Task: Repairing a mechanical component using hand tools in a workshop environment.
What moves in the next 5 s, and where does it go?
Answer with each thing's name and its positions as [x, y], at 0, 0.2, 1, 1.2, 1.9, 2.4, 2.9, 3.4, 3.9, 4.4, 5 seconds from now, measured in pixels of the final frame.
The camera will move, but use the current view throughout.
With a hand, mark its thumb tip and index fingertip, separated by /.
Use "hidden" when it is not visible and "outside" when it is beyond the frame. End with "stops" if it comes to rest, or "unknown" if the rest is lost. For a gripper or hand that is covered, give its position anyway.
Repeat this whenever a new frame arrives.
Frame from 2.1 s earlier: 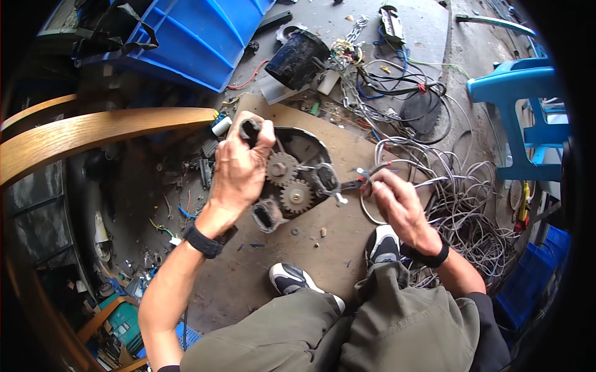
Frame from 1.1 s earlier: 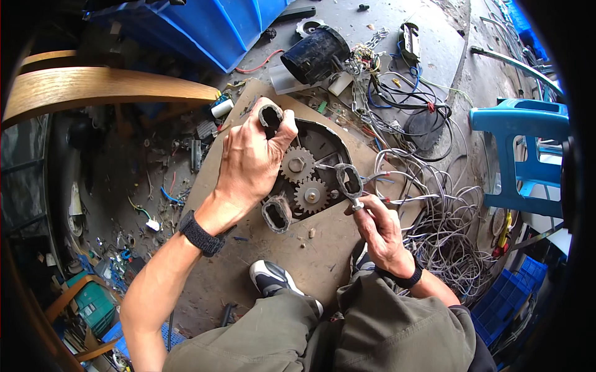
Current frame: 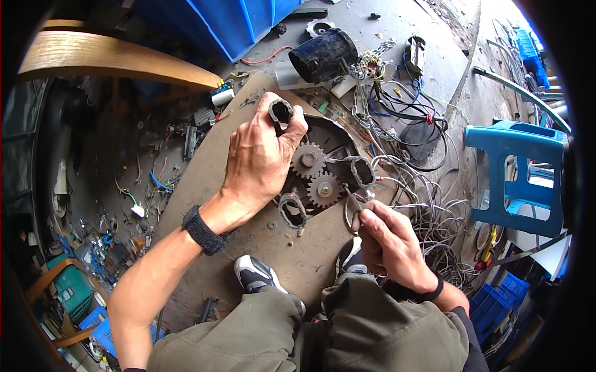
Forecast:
yellow motor with black gear housing: [315, 169] [314, 170] [301, 175] [302, 175] [301, 130] stops
red-handled needle-nose pliers: [348, 187] [348, 187] [348, 187] [348, 187] [348, 187] [348, 187] [348, 187] [348, 187] [348, 187] [386, 185] [435, 183]
long silver hex key: [355, 199] [357, 201] [388, 183] [373, 183] hidden hidden hidden hidden [346, 185] [353, 191] [361, 188]
left hand: [303, 111]/[282, 119] [300, 113]/[281, 120] [276, 124]/[269, 121] [277, 122]/[270, 121] [277, 129]/[300, 120] [346, 208]/[357, 152] [351, 185]/[349, 134] [361, 204]/[366, 143] [345, 188]/[360, 174] [342, 194]/[364, 183] [350, 193]/[366, 181]
right hand: [366, 210]/[356, 230] [371, 209]/[360, 230] [366, 201]/[361, 187] [366, 196]/[357, 182] [345, 204]/[351, 178] [337, 192]/[360, 182] [333, 187]/[346, 188] [310, 202]/[331, 205] [370, 199]/[391, 138] [373, 210]/[362, 180] [440, 205]/[436, 171]

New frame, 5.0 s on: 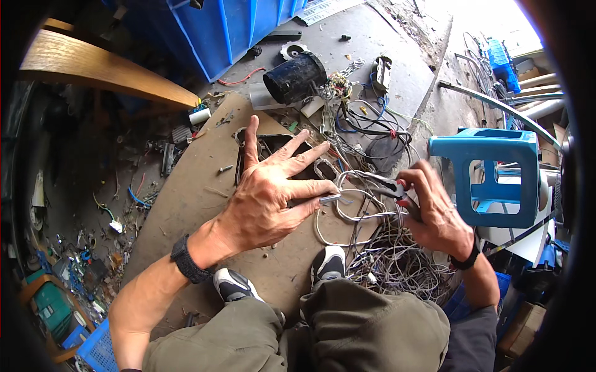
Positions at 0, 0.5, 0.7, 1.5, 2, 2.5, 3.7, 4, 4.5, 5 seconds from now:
yellow motor with black gear housing: [277, 149] [277, 149] [277, 149] [282, 163] [272, 170] [276, 147] [346, 182] [329, 189] [328, 190] [336, 178]
red-handled needle-nose pliers: [396, 190] [367, 191] [368, 190] [366, 195] [360, 198] [344, 165] [384, 230] [365, 238] [359, 237] [357, 234]
left hand: [320, 202]/[333, 192] [325, 201]/[337, 185] [326, 201]/[337, 186] [304, 210]/[332, 186] [293, 217]/[330, 194] [287, 200]/[320, 175] [365, 178]/[365, 162] [359, 196]/[360, 182] [361, 192]/[368, 181] [364, 218]/[362, 207]
right hand: [403, 209]/[397, 180] [384, 195]/[377, 169] [386, 192]/[378, 171] [377, 190]/[375, 171] [372, 191]/[369, 174] [363, 168]/[360, 153] [386, 234]/[388, 231] [370, 244]/[369, 246] [363, 251]/[360, 248] [360, 243]/[357, 235]

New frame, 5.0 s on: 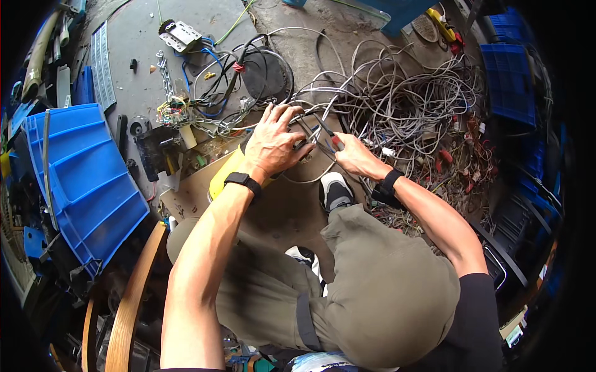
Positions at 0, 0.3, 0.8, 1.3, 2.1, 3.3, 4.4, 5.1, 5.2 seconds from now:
red-handled needle-nose pliers: [334, 139] [326, 141] [339, 126] [326, 133] [331, 125] [321, 130] [318, 97] [322, 111] [322, 111]
long silver hex key: hidden hidden hidden hidden hidden [286, 125] [295, 113] stops
left hand: [311, 146]/[301, 138] [308, 141]/[305, 135] [305, 139]/[299, 138] [305, 138]/[300, 137] [290, 120]/[289, 104] [274, 130]/[273, 118] [294, 135]/[289, 127] stops
right hand: [339, 153]/[333, 146] [338, 153]/[332, 147] [353, 144]/[348, 142] [326, 138]/[333, 147] [337, 136]/[337, 133] [324, 136]/[319, 125] [307, 101]/[317, 120] [312, 116]/[312, 108] [311, 116]/[310, 107]

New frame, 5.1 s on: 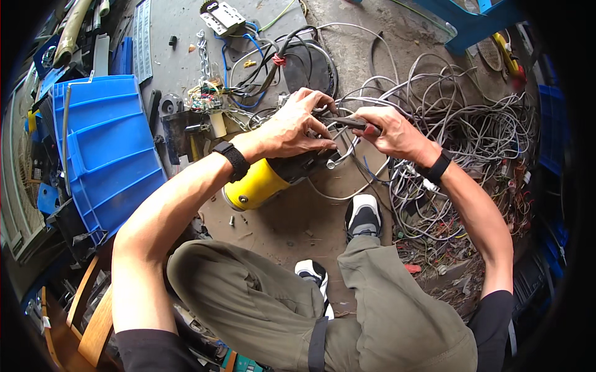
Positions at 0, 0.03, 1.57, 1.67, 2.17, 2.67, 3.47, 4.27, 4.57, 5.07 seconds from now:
yellow motor with black gear housing: [279, 167] [279, 168] [278, 162] [279, 160] [282, 160] [285, 160] [282, 162] [292, 162] stops
red-handled needle-nose pliers: [365, 126] [365, 127] [374, 114] [377, 117] [374, 115] [368, 90] [356, 99] [346, 102] [363, 102] [377, 132]
long silver hex key: [333, 128] [333, 129] [334, 139] [336, 140] [339, 143] [333, 124] [325, 126] [320, 129] [334, 119] [335, 118]
left hand: [329, 150]/[327, 139] [329, 151]/[328, 139] [303, 159]/[301, 102] [299, 176]/[293, 102] [297, 179]/[289, 111] [300, 179]/[290, 111] [302, 179]/[292, 111] [325, 143]/[327, 115] [327, 130]/[323, 123] [326, 130]/[322, 124]
right hand: [353, 130]/[354, 121] [351, 130]/[352, 119] [353, 134]/[351, 132] [355, 128]/[352, 128] [356, 126]/[355, 128] [345, 103]/[346, 107] [335, 110]/[342, 119] [326, 108]/[334, 123] [352, 118]/[349, 117] [381, 155]/[375, 157]

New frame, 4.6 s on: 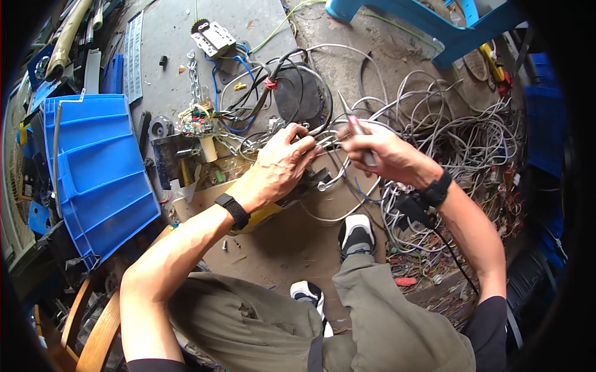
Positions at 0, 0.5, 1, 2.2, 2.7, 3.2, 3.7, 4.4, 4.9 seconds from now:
yellow motor with black gear housing: [284, 189] [281, 190] [274, 183] [269, 186] [269, 184] [275, 191] [275, 186] [278, 186] [282, 184]
red-handled needle-nose pliers: [355, 125] [369, 154] [358, 153] [364, 156] [366, 163] [362, 162] [381, 122] [347, 120] [335, 127]
long silver hex key: [326, 142] [327, 141] [328, 146] [330, 147] [329, 144] [323, 140] [319, 126] [320, 144] [313, 149]
left hand: [319, 153]/[315, 146] [318, 153]/[314, 148] [324, 158]/[321, 151] [328, 156]/[321, 152] [327, 158]/[321, 155] [316, 148]/[310, 146] [307, 142]/[305, 135] [292, 145]/[301, 122] [281, 146]/[295, 124]
right hand: [344, 141]/[341, 140] [374, 177]/[368, 178] [367, 176]/[365, 183] [378, 188]/[383, 179] [374, 189]/[382, 183] [369, 173]/[371, 165] [373, 139]/[371, 129] [331, 129]/[334, 135] [328, 135]/[328, 132]

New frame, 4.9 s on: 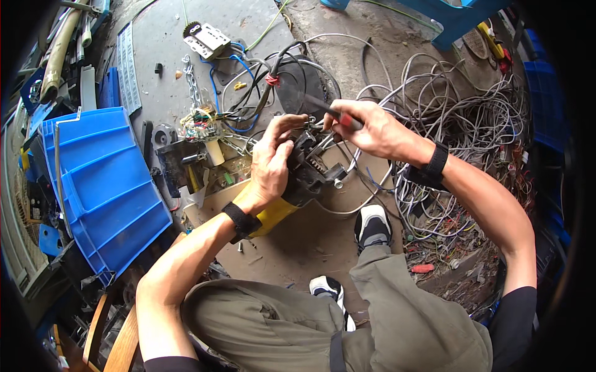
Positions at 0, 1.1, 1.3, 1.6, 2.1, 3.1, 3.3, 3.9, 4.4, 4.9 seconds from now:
yellow motor with black gear housing: [293, 181] [315, 200] [314, 203] [302, 201] [285, 209] [269, 271] [272, 270] [283, 245] [290, 239] [309, 221]
red-handled needle-nose pliers: [343, 118] [411, 159] [401, 162] [400, 164] [383, 164] [319, 205] [306, 213] [318, 208] [327, 220] [367, 172]
long silver hex key: [322, 143] [371, 174] [360, 172] [362, 176] [335, 169] [267, 244] [262, 249] [279, 236] [286, 238] [343, 194]
left hand: [288, 143]/[301, 119] [325, 228]/[305, 171] [322, 194]/[303, 171] [316, 168]/[306, 170] [274, 207]/[266, 184] [245, 285]/[238, 245] [250, 281]/[243, 244] [275, 253]/[264, 219] [295, 252]/[280, 219] [331, 217]/[310, 199]
right hand: [336, 127]/[336, 124] [400, 158]/[393, 168] [389, 162]/[383, 171] [391, 164]/[383, 174] [366, 168]/[361, 174] [286, 239]/[303, 223] [280, 246]/[295, 231] [289, 230]/[304, 219] [302, 235]/[314, 223] [350, 182]/[358, 176]

